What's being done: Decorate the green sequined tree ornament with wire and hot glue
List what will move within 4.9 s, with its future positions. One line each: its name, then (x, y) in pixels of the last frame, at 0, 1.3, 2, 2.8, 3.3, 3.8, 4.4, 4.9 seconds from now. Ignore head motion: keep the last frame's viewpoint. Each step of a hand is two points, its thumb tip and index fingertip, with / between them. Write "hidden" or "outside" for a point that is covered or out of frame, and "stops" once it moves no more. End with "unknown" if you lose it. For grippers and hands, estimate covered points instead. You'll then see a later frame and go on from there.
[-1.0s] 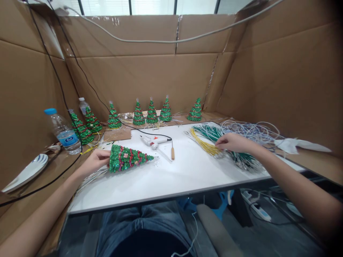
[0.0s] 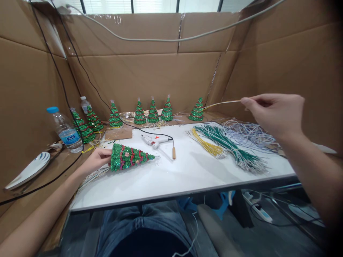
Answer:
single yellow wire: (222, 103) (139, 125) (139, 127) (140, 126) (140, 124) (141, 123) (144, 125) (142, 132)
right hand: (243, 101)/(241, 103) (155, 121)/(154, 124) (155, 122)/(155, 126) (156, 121)/(156, 127) (160, 117)/(160, 124) (161, 116)/(162, 123) (160, 119)/(161, 123) (159, 132)/(159, 131)

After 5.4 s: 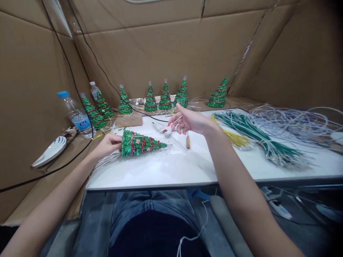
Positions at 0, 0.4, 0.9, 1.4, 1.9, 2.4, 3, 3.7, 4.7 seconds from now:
single yellow wire: (150, 133) (145, 134) (133, 137) (135, 132) (141, 128) (145, 132) (148, 137) (147, 136) (146, 142)
left hand: (128, 146)/(128, 149) (127, 146)/(129, 149) (127, 146)/(128, 148) (127, 147)/(128, 148) (121, 151)/(117, 151) (127, 145)/(116, 149) (127, 141)/(119, 146) (127, 141)/(121, 146) (126, 140)/(118, 148)
right hand: (175, 102)/(170, 124) (162, 136)/(163, 137) (145, 136)/(148, 135) (150, 130)/(149, 131) (156, 123)/(155, 124) (153, 126)/(155, 129) (158, 135)/(159, 137) (155, 134)/(157, 137) (157, 139)/(159, 142)

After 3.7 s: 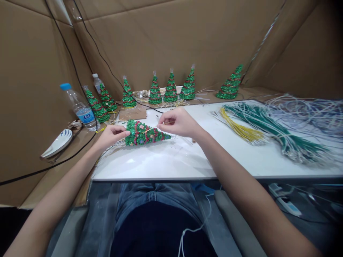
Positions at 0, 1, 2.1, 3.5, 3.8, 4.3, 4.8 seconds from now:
single yellow wire: (151, 129) (150, 135) (147, 136) (145, 135) (143, 134) (147, 137) (148, 139)
left hand: (131, 134)/(124, 139) (130, 133)/(122, 141) (130, 136)/(126, 141) (132, 136)/(118, 142) (135, 138)/(119, 142) (135, 140)/(121, 144) (136, 143)/(124, 146)
right hand: (159, 127)/(161, 130) (161, 132)/(164, 135) (151, 136)/(155, 139) (152, 138)/(148, 137) (149, 138)/(146, 138) (151, 139)/(149, 137) (152, 143)/(151, 140)

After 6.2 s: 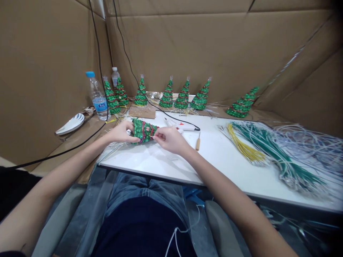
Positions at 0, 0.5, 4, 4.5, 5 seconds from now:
right hand: (155, 138)/(155, 141) (157, 136)/(159, 142) (156, 134)/(151, 125) stops

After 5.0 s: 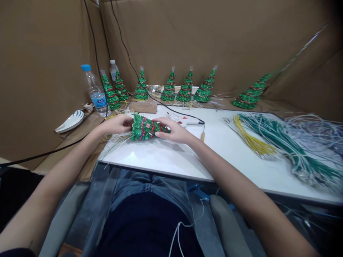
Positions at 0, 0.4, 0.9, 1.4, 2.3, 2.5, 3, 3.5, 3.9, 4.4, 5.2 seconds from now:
white hot glue gun: (182, 121) (182, 121) (182, 121) (182, 121) (182, 121) (182, 121) (182, 121) (182, 121) (182, 121) (180, 122) (185, 114)
right hand: (155, 134)/(151, 121) (150, 136)/(143, 122) (150, 137)/(144, 122) (148, 136)/(144, 123) (147, 135)/(145, 123) (148, 135)/(145, 123) (147, 135)/(145, 123) (148, 135)/(145, 122) (162, 125)/(154, 115) (191, 127)/(182, 120) (185, 115)/(183, 115)

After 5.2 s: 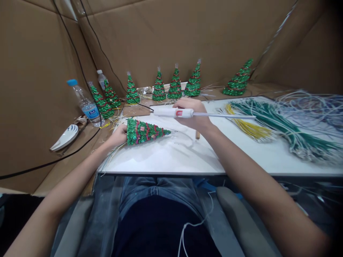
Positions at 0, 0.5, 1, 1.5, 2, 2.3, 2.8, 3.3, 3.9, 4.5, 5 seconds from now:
white hot glue gun: (174, 113) (171, 129) (168, 137) (168, 141) stops
right hand: (176, 113)/(174, 113) (174, 125)/(169, 123) (169, 123)/(169, 124) (169, 122)/(170, 127) (169, 124)/(172, 130) stops

